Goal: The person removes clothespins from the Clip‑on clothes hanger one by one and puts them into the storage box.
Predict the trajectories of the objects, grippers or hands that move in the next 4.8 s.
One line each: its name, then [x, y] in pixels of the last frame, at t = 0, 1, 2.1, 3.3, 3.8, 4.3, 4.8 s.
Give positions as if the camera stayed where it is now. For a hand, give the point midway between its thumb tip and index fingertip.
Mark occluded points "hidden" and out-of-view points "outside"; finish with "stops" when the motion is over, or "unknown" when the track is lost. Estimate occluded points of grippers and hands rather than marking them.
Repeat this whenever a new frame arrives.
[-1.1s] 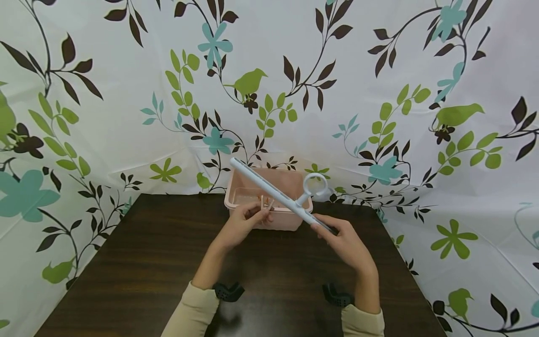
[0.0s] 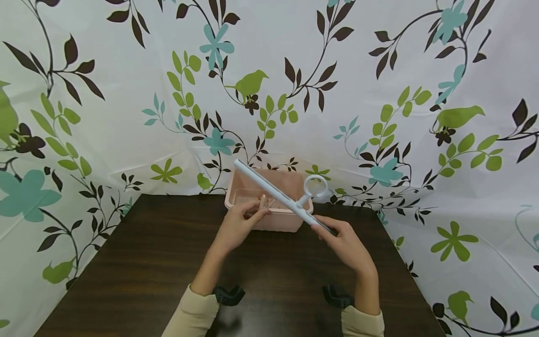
pale blue clip-on clothes hanger: [286, 200] [285, 205] [294, 199] [300, 200] [299, 200] [297, 201] [288, 205]
pale pink clothespin: [264, 202] [262, 203] [257, 198] [263, 183] [262, 181] hidden hidden
left hand: [267, 211] [259, 209] [256, 200] [267, 183] [266, 183] [258, 177] [228, 184]

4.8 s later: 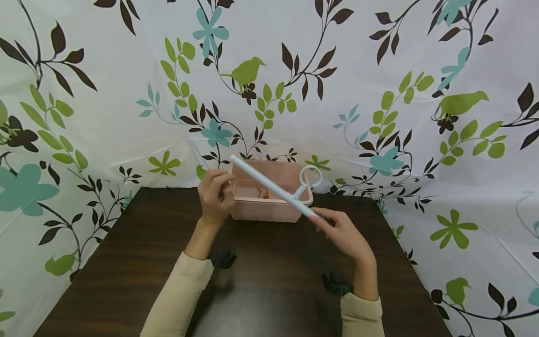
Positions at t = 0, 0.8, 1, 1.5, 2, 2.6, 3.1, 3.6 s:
pale blue clip-on clothes hanger: [286, 197] [272, 213] [271, 216] [264, 223] [265, 248] stops
left hand: [225, 176] [252, 208] [250, 208] [237, 220] [232, 249] [224, 253] stops
right hand: [307, 217] [293, 227] [292, 230] [292, 240] [297, 261] [295, 257] [290, 252] [292, 251]

